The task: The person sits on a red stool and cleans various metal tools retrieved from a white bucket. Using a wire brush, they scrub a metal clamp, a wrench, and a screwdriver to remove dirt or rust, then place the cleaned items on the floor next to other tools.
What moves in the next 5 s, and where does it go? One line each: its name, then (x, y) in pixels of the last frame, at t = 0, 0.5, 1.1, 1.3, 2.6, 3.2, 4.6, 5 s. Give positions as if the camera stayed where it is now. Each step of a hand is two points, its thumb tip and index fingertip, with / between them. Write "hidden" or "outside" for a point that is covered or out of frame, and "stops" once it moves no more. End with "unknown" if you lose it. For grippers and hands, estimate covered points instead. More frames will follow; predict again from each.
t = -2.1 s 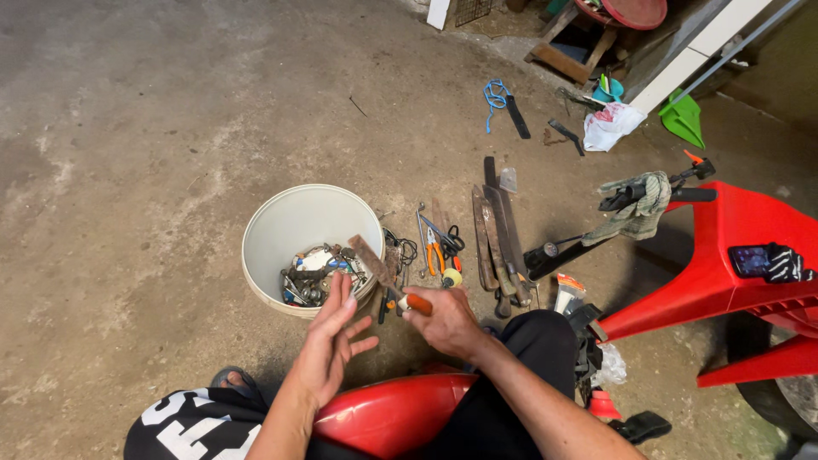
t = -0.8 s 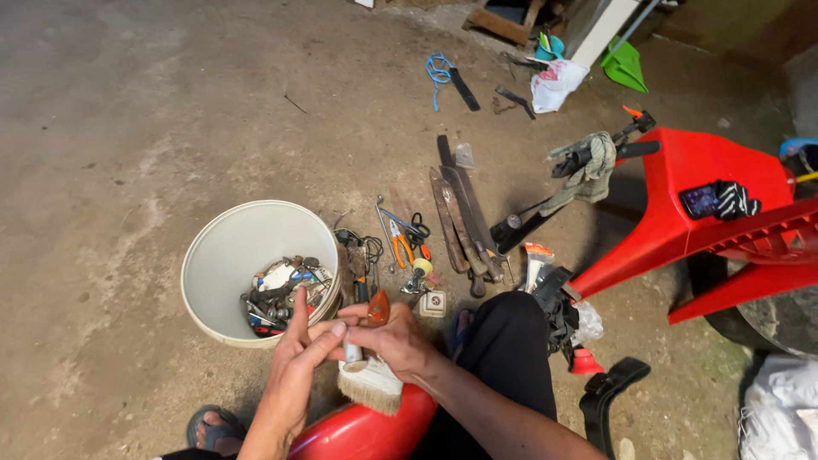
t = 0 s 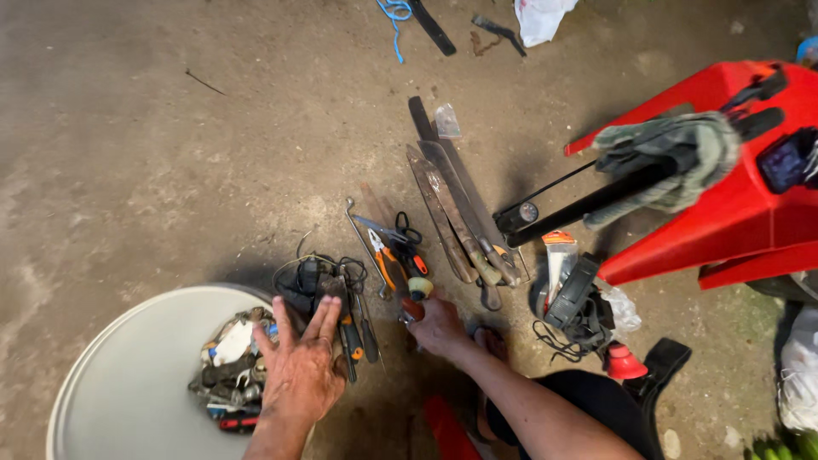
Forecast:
paintbrush with reddish wooden handle: (413, 313) (391, 263) (371, 317) (354, 319) hidden hidden outside outside
white plastic bucket: (179, 383) (179, 383) (179, 383) (179, 383) (179, 383) (179, 383) (179, 383) (214, 386)
left hand: (332, 366)/(334, 293) (325, 328)/(335, 295) (332, 363)/(337, 309) (350, 407)/(350, 353) outside/(325, 394) outside/(289, 419) outside outside
right hand: (411, 318)/(417, 311) (393, 258)/(387, 249) (373, 315)/(368, 291) (336, 318)/(342, 291) outside outside outside outside

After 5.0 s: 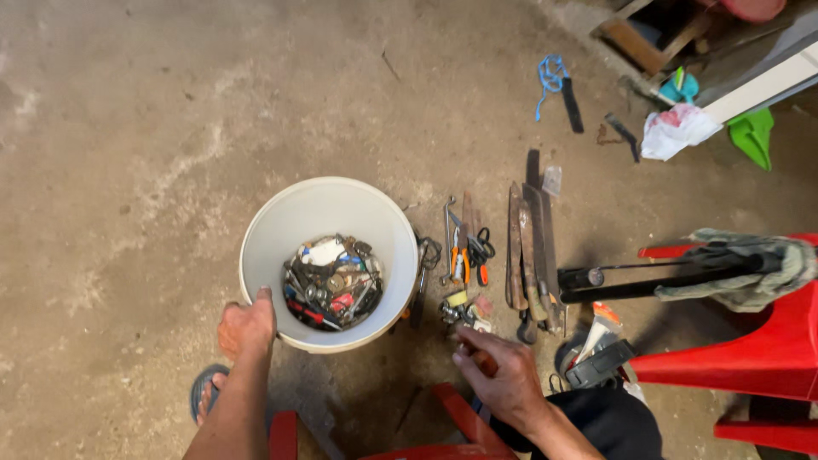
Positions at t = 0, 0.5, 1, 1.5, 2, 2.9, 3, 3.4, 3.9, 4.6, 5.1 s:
paintbrush with reddish wooden handle: (483, 363) (453, 310) (424, 275) (379, 216) (432, 231) (424, 231) (423, 231) (426, 230) (435, 231) (440, 233) (439, 236)
white plastic bucket: (329, 264) (331, 261) (331, 259) (332, 259) (330, 259) (324, 258) (323, 259) (324, 256) (328, 254) (328, 253) (327, 247)
left hand: (265, 290)/(243, 312) (254, 301)/(246, 307) (253, 299)/(239, 296) (256, 299)/(245, 294) (251, 298)/(246, 295) (265, 271)/(197, 246) (301, 283)/(257, 258) (350, 269)/(320, 267) (361, 283)/(345, 268) (380, 287)/(378, 272) (381, 288)/(379, 282)
right hand: (459, 355)/(461, 327) (431, 303)/(430, 282) (403, 279)/(415, 241) (358, 197)/(363, 160) (413, 240)/(412, 200) (414, 233)/(423, 229) (413, 232)/(423, 230) (418, 230)/(427, 230) stops

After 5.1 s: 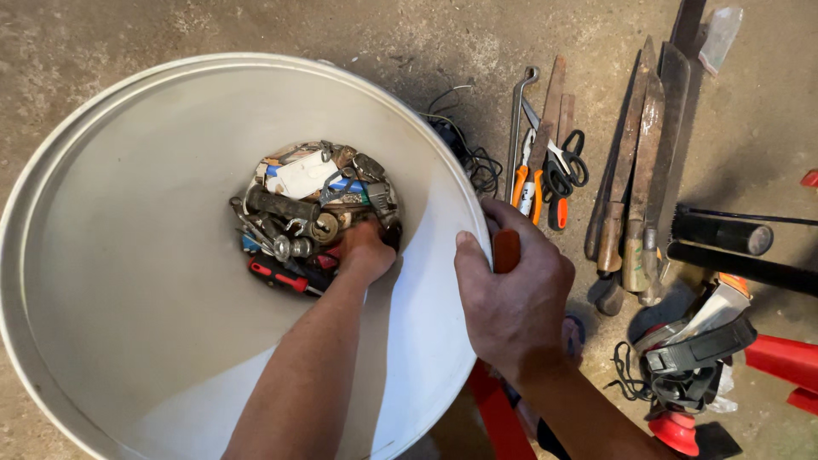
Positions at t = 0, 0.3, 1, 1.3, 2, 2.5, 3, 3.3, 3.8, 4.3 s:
paintbrush with reddish wooden handle: (506, 250) (504, 247) (496, 249) (482, 247) (475, 265) outside outside outside outside outside
white plastic bucket: (249, 262) (254, 259) (288, 241) (302, 243) (264, 301) (256, 349) stops
silver combination wrench: hidden hidden hidden hidden (310, 319) (262, 410) outside outside hidden hidden
left hand: (381, 253)/(379, 237) (382, 247)/(373, 240) (379, 265)/(384, 245) (383, 264)/(383, 235) (307, 274)/(295, 235) (160, 397)/(187, 328) unknown
right hand: (464, 237)/(478, 207) (463, 233)/(475, 203) (464, 235)/(472, 207) (462, 234)/(476, 211) (446, 254)/(458, 265) outside/(462, 408) outside outside outside unknown

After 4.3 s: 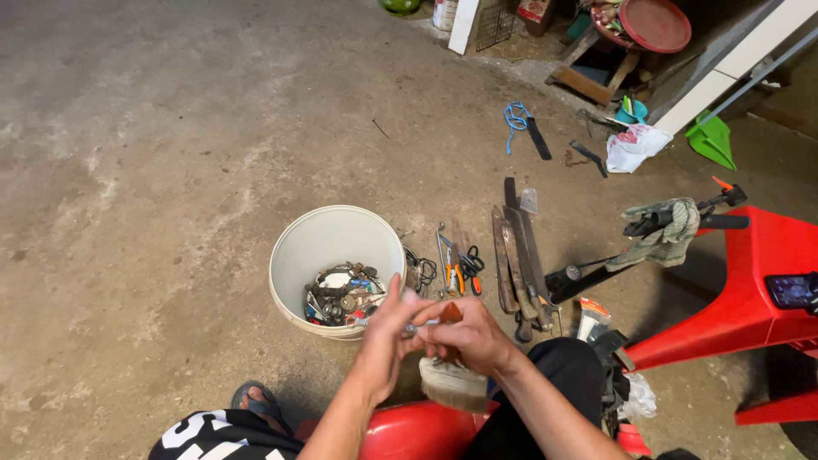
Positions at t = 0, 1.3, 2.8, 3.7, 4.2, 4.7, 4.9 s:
paintbrush with reddish wooden handle: (452, 363) (413, 355) (489, 277) (462, 301) (446, 311) stops
silver combination wrench: (410, 331) (383, 342) (404, 346) (429, 329) (429, 342) (418, 340) (416, 328)
left hand: (408, 296)/(393, 277) (400, 299)/(397, 285) (422, 334)/(428, 312) (398, 324)/(412, 288) (404, 349)/(390, 304) (432, 372)/(395, 290) (401, 349)/(390, 278)
right hand: (424, 327)/(414, 326) (384, 365)/(393, 330) (465, 280)/(467, 252) (449, 291)/(435, 286) (427, 317)/(425, 307) (421, 316)/(421, 305) (421, 310)/(421, 300)

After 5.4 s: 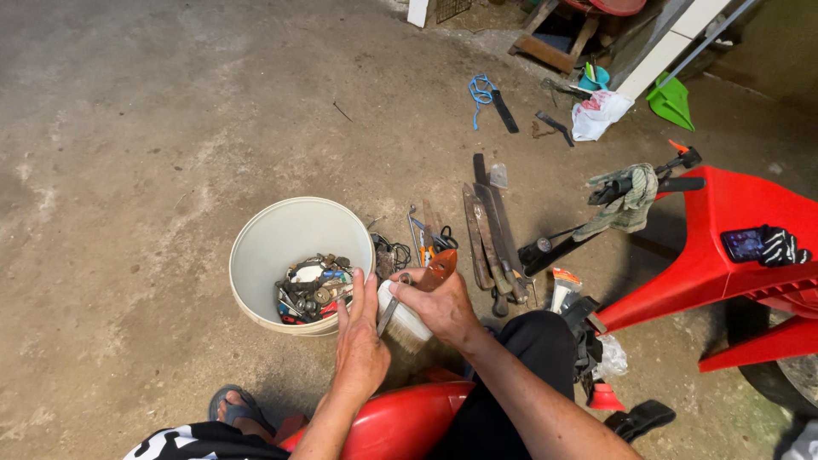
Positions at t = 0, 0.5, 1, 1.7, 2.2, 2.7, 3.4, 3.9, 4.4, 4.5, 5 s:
paintbrush with reddish wooden handle: (419, 302) (425, 283) (438, 253) (419, 274) (423, 270) (416, 276) (420, 298) (422, 292) (419, 312) (417, 314) (443, 287)
silver combination wrench: (390, 308) (365, 299) (370, 319) (374, 327) (382, 314) (382, 331) (368, 358) (378, 356) (386, 322) (386, 326) (372, 321)
left hand: (367, 341)/(370, 274) (377, 343)/(371, 285) (387, 368)/(408, 315) (387, 355)/(403, 340) (399, 324)/(394, 348) (399, 341)/(393, 361) (395, 370)/(381, 387) (391, 360)/(385, 384) (387, 337)/(374, 348) (401, 335)/(397, 343) (369, 339)/(372, 356)
right hand: (394, 288)/(394, 282) (406, 271)/(406, 255) (423, 246)/(425, 220) (405, 257)/(403, 233) (406, 259)/(411, 233) (408, 271)/(408, 250) (411, 279)/(409, 258) (419, 271)/(418, 251) (390, 298)/(403, 302) (392, 295)/(394, 300) (431, 262)/(428, 262)

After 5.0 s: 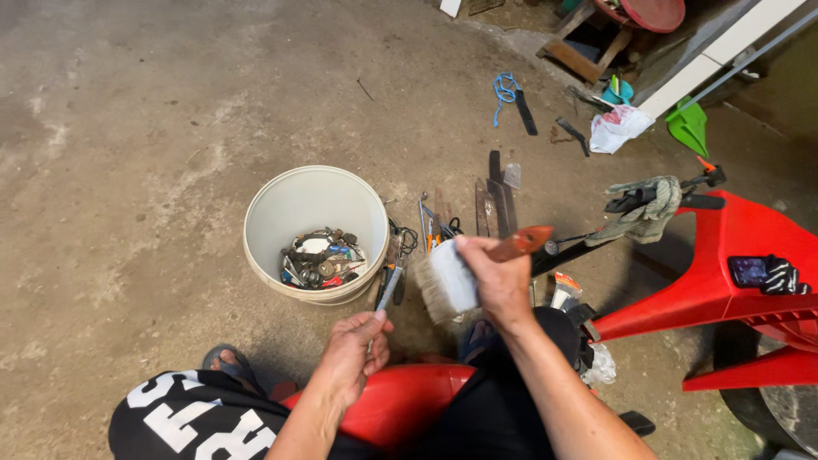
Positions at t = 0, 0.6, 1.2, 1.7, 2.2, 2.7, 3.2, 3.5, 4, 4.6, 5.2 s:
paintbrush with reddish wooden handle: (467, 270) (454, 284) (443, 287) (438, 295) (447, 280) (433, 280) (441, 275) (443, 266) (454, 268) stops
silver combination wrench: (387, 296) (385, 315) (389, 321) (405, 308) (402, 302) (377, 312) (381, 294) (387, 284) (397, 271) (415, 284) (414, 284)
left hand: (383, 314)/(385, 330) (387, 325)/(389, 344) (387, 330)/(391, 350) (397, 326)/(401, 345) (387, 324)/(399, 332) (376, 314)/(385, 322) (377, 301)/(389, 312) (377, 296)/(390, 307) (381, 303)/(392, 313) (388, 304)/(387, 332) (393, 310)/(375, 312)
right hand: (458, 244)/(453, 244) (448, 260)/(443, 256) (435, 264)/(432, 258) (421, 272)/(421, 276) (432, 256)/(429, 264) (424, 264)/(417, 260) (433, 253)/(428, 248) (436, 254)/(439, 243) (449, 260)/(446, 244) (434, 263)/(433, 245) (442, 271)/(439, 259)

